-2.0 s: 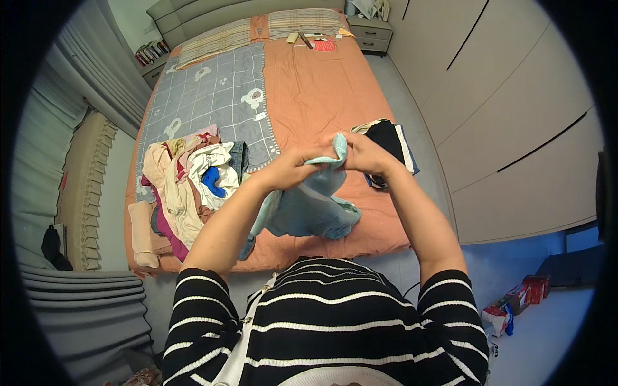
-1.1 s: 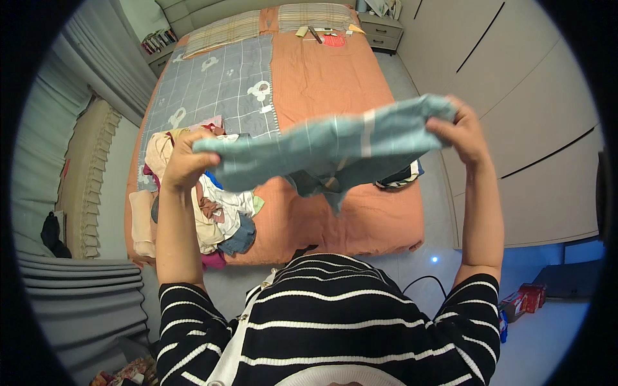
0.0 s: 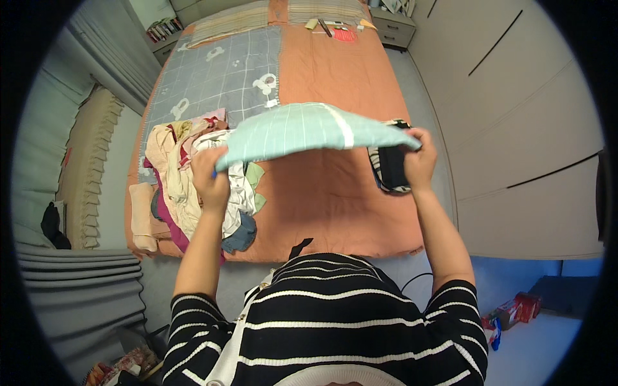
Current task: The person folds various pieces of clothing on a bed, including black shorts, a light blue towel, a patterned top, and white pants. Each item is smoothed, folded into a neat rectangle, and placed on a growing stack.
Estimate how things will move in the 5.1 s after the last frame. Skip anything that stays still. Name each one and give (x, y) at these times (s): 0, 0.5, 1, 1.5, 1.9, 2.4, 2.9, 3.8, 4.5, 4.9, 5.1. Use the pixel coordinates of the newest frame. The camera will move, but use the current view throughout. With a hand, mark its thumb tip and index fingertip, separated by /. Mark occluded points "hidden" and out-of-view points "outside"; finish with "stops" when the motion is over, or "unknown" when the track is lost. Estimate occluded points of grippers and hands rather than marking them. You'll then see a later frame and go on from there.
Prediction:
light teal striped cloth: (311, 130) (313, 169) (315, 193) (311, 181) (312, 177) (312, 174) (314, 189) (308, 215) (320, 221) (308, 226) (315, 215)
left hand: (222, 161)/(225, 148) (259, 220)/(264, 213) (265, 263)/(272, 257) (266, 224)/(265, 219) (275, 161)/(267, 160) (264, 145)/(263, 144) (266, 193)/(268, 188) (276, 243)/(273, 240) (269, 227)/(260, 226) (313, 191)/(313, 182) (317, 183)/(318, 178)
right hand: (407, 140)/(407, 133) (368, 209)/(372, 207) (370, 257)/(370, 253) (359, 220)/(364, 218) (351, 166)/(356, 164) (352, 141)/(353, 140) (364, 189)/(361, 185) (326, 234)/(324, 222) (358, 186)/(366, 190) (321, 214)/(333, 196) (347, 201)/(351, 187)

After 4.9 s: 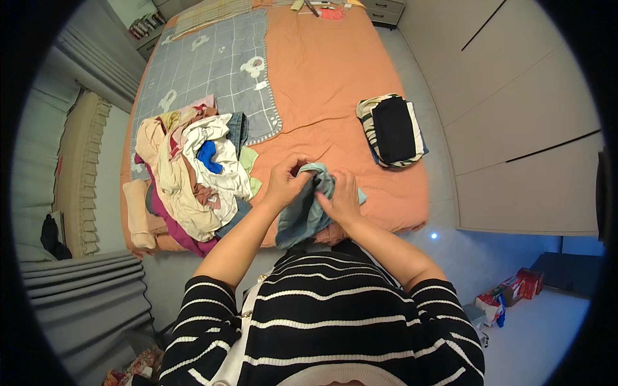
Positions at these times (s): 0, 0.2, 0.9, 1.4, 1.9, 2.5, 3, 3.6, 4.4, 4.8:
light teal striped cloth: (307, 207) (314, 196) (311, 184) (309, 185) (295, 183) (310, 148) (304, 82) (316, 164) stops
left hand: (310, 171)/(309, 161) (314, 162)/(315, 157) (259, 142)/(264, 143) (247, 138)/(254, 144) (246, 130)/(249, 134) (224, 118)/(232, 121) (201, 50)/(209, 47) (244, 221)/(249, 223) (258, 144)/(253, 141) (310, 157)/(306, 143)
right hand: (320, 194)/(332, 175) (346, 180)/(350, 165) (376, 165)/(376, 159) (362, 160)/(373, 155) (347, 173)/(349, 170) (387, 121)/(389, 118) (383, 38)/(386, 31) (394, 214)/(392, 206) (356, 143)/(361, 133) (314, 159)/(316, 141)

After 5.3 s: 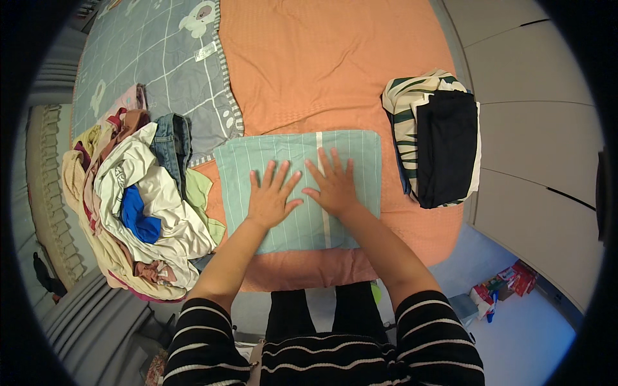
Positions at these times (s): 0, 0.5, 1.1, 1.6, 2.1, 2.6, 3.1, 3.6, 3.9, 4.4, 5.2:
light teal striped cloth: (301, 191) (300, 192) (290, 219) (275, 216) (275, 219) (277, 224) (277, 224) (275, 224) (286, 232) (287, 242) (283, 246)
left hand: (290, 193)/(282, 164) (246, 227)/(229, 219) (269, 265)/(251, 244) (256, 258)/(262, 253) (258, 262)/(248, 250) (278, 207)/(270, 180) (291, 266)/(281, 247) (304, 264)/(305, 258) (301, 278)/(300, 272) (307, 290)/(307, 288) (300, 281)/(280, 247)
right hand: (313, 183)/(322, 153) (360, 216)/(376, 206) (326, 255)/(331, 230) (276, 258)/(277, 242) (294, 189)/(302, 162) (292, 284)/(284, 263) (314, 165)/(321, 150) (309, 160)/(314, 160) (327, 146)/(334, 154) (339, 168)/(344, 176) (279, 246)/(262, 231)

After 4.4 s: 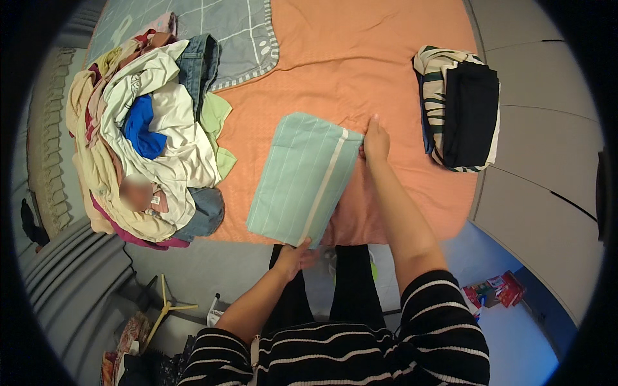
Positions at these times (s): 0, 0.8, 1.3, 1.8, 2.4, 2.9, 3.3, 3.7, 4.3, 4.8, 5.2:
light teal striped cloth: (304, 179) (304, 174) (304, 174) (304, 174) (303, 175) (356, 214) (328, 196) (314, 195) (317, 195) (315, 199) (458, 141)
left hand: (312, 245)/(312, 245) (305, 235)/(289, 193) (304, 234)/(289, 193) (304, 234)/(288, 193) (304, 245)/(309, 218) (286, 249)/(286, 232) (270, 183)/(266, 183) (250, 174)/(262, 183) (271, 201)/(267, 202) (272, 227)/(269, 212) (412, 96)/(388, 61)
right hand: (365, 118)/(367, 129) (292, 187)/(276, 168) (295, 194)/(281, 172) (319, 202)/(314, 177) (361, 141)/(375, 132) (428, 160)/(423, 165) (289, 211)/(288, 187) (356, 166)/(375, 145) (365, 198)/(382, 185) (356, 208)/(360, 200) (450, 202)/(448, 186)

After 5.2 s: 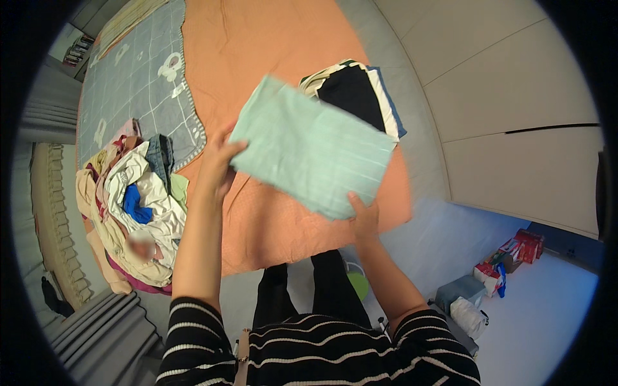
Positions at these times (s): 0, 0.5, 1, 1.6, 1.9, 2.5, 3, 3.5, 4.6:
light teal striped cloth: (311, 147) (356, 111) (359, 102) stops
cream patterned top with pink sleeves and red trim: (114, 241) (114, 241) (114, 241) (114, 241) (114, 241) (123, 234) (115, 238) (137, 229) (178, 306)
left hand: (246, 142)/(241, 123) (360, 117)/(355, 91) (378, 104)/(379, 87) (344, 164)/(349, 144) (268, 233)/(264, 216) (142, 250)/(140, 255) (155, 245)/(156, 242) (176, 256)/(182, 251) (174, 266)/(191, 249)
right hand: (347, 193)/(352, 181) (351, 163)/(356, 163) (348, 139)/(370, 116) (357, 141)/(372, 116) (306, 188)/(315, 162) (216, 256)/(216, 236) (198, 254)/(203, 240) (181, 244)/(182, 239) (204, 315)/(195, 307)

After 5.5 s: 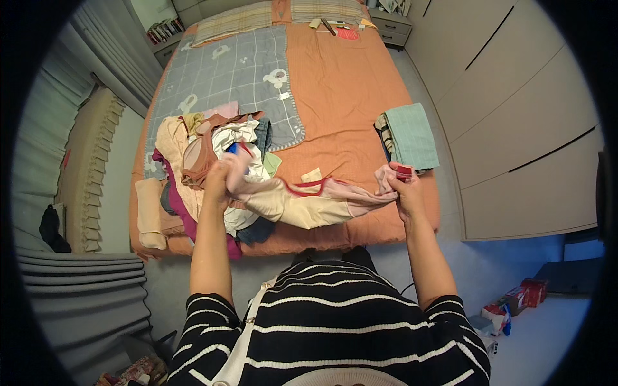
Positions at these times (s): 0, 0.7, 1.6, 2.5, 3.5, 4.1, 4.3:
cream patterned top with pink sleeves and red trim: (309, 203) (337, 197) (340, 191) (340, 164) (346, 56) (332, 150) (331, 157)
left hand: (227, 164)/(233, 157) (323, 198)/(324, 194) (293, 200)/(294, 186) (267, 178)/(267, 178) (252, 87)/(251, 75) (284, 225)/(287, 223) (287, 241)/(286, 236)
right hand: (388, 176)/(391, 164) (379, 183)/(391, 157) (390, 161)/(388, 161) (411, 156)/(415, 167) (423, 90)/(422, 83) (379, 227)/(379, 222) (371, 236)/(374, 237)

